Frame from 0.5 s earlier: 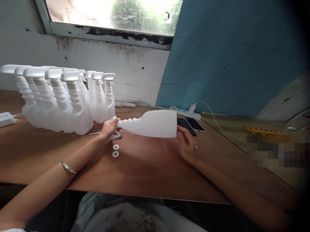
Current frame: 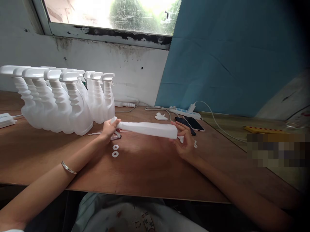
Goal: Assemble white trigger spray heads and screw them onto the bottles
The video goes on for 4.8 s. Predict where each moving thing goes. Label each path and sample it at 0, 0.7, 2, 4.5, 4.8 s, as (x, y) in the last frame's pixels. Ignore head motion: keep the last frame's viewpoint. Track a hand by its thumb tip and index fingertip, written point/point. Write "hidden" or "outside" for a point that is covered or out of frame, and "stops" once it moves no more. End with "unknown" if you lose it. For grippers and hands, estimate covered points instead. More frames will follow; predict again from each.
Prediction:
white bottle with trigger sprayer: (148, 129) (148, 132) (152, 134) hidden (120, 103)
left hand: (122, 120)/(120, 124) (123, 120)/(120, 124) (145, 107)/(142, 108) (117, 152)/(117, 149) (115, 152)/(118, 148)
right hand: (169, 139)/(177, 139) (171, 129)/(172, 135) (160, 139)/(159, 141) unknown

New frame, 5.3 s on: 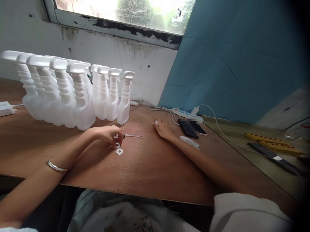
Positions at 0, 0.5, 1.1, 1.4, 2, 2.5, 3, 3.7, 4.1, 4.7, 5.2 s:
white trigger spray head: (157, 122) (153, 147) (153, 150) (155, 152) (155, 153) (155, 154) (155, 155) (156, 155) stops
small white ring gasket: (118, 144) (139, 136) (147, 143) (148, 146) (149, 148) hidden hidden hidden hidden hidden hidden
thin translucent dip tube: (132, 135) (132, 135) (132, 135) (132, 135) (132, 135) (132, 135) (132, 135) (132, 135) (132, 135) (123, 134) (154, 117)
left hand: (116, 147)/(120, 146) (140, 136)/(138, 134) (148, 144)/(147, 145) (148, 150)/(148, 152) (150, 156)/(148, 151) (150, 156)/(149, 153) (151, 156)/(148, 155) (152, 157)/(149, 153) (152, 159)/(151, 153) (152, 159)/(152, 152) (151, 157)/(153, 152)
right hand: (155, 123)/(156, 121) (152, 142)/(151, 134) (146, 157)/(153, 143) (146, 161)/(151, 145) (149, 160)/(152, 152) (152, 157)/(152, 154) (152, 156)/(151, 154) (153, 157)/(153, 154) (161, 136)/(156, 136) (139, 135)/(138, 136) (159, 134)/(159, 135)

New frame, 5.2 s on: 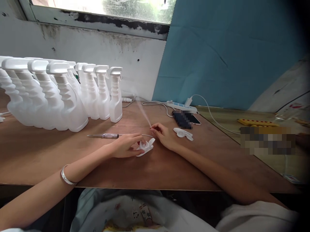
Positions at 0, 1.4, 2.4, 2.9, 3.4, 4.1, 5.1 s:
white trigger spray head: (146, 147) (145, 148) (144, 140) (141, 133) (140, 129) stops
thin translucent dip tube: (143, 112) (168, 105) (149, 105) (138, 108) (132, 103) (131, 103) (123, 105)
left hand: (143, 151)/(145, 146) (143, 152)/(146, 144) (143, 144)/(144, 134) (140, 129)/(138, 128) (137, 125)/(137, 124) stops
right hand: (151, 129)/(152, 130) (146, 141)/(147, 142) (155, 125)/(152, 125) (140, 114)/(142, 112) unknown

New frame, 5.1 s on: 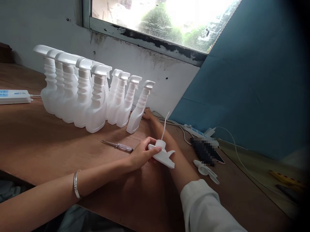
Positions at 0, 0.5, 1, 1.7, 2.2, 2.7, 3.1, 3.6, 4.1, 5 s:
white trigger spray head: (162, 155) (162, 154) (162, 155) (162, 155) (160, 147) (157, 142) (148, 136) (152, 140) (146, 152) (136, 136)
thin translucent dip tube: (165, 126) (166, 126) (166, 126) (167, 127) (180, 105) (210, 160) (188, 134) (173, 140) hidden hidden
white plastic bottle with ribbed neck: hidden hidden hidden (157, 124) (165, 128) (254, 136) outside (260, 150) (214, 162) (189, 139)
white plastic bottle with ribbed neck: hidden hidden hidden (158, 118) (165, 122) (181, 130) stops
left hand: (163, 147)/(160, 146) (162, 147)/(160, 146) (163, 148)/(160, 146) (163, 148)/(160, 146) (158, 149)/(159, 139) (152, 143)/(159, 138) (144, 138)/(150, 132) (151, 144)/(154, 134) (158, 143)/(155, 144) (148, 131)/(144, 130)

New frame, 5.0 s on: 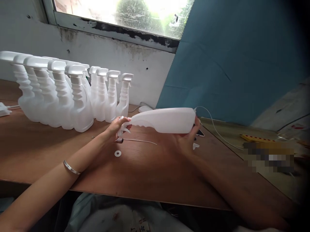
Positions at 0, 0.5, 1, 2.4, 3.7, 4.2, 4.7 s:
white plastic bottle with ribbed neck: (166, 121) (163, 127) (165, 127) (161, 128) (163, 124) (162, 130) (160, 130)

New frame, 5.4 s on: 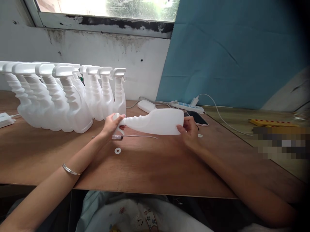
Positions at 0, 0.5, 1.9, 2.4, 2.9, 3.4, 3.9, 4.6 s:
white trigger spray head: (117, 122) (118, 126) (121, 121) (125, 122) (119, 114) (137, 74) (135, 64) (141, 74)
white plastic bottle with ribbed neck: (156, 122) (156, 117) (157, 125) (159, 126) (157, 127) (155, 123) (143, 125) (143, 131)
left hand: (126, 115)/(122, 118) (125, 116)/(123, 120) (133, 120)/(129, 120) (136, 129)/(133, 125) (129, 122)/(127, 116) (151, 88)/(141, 67) (150, 79)/(148, 80) (158, 90)/(157, 91)
right hand: (176, 125)/(180, 122) (176, 125)/(181, 119) (175, 118)/(168, 123) (178, 117)/(171, 123) unknown

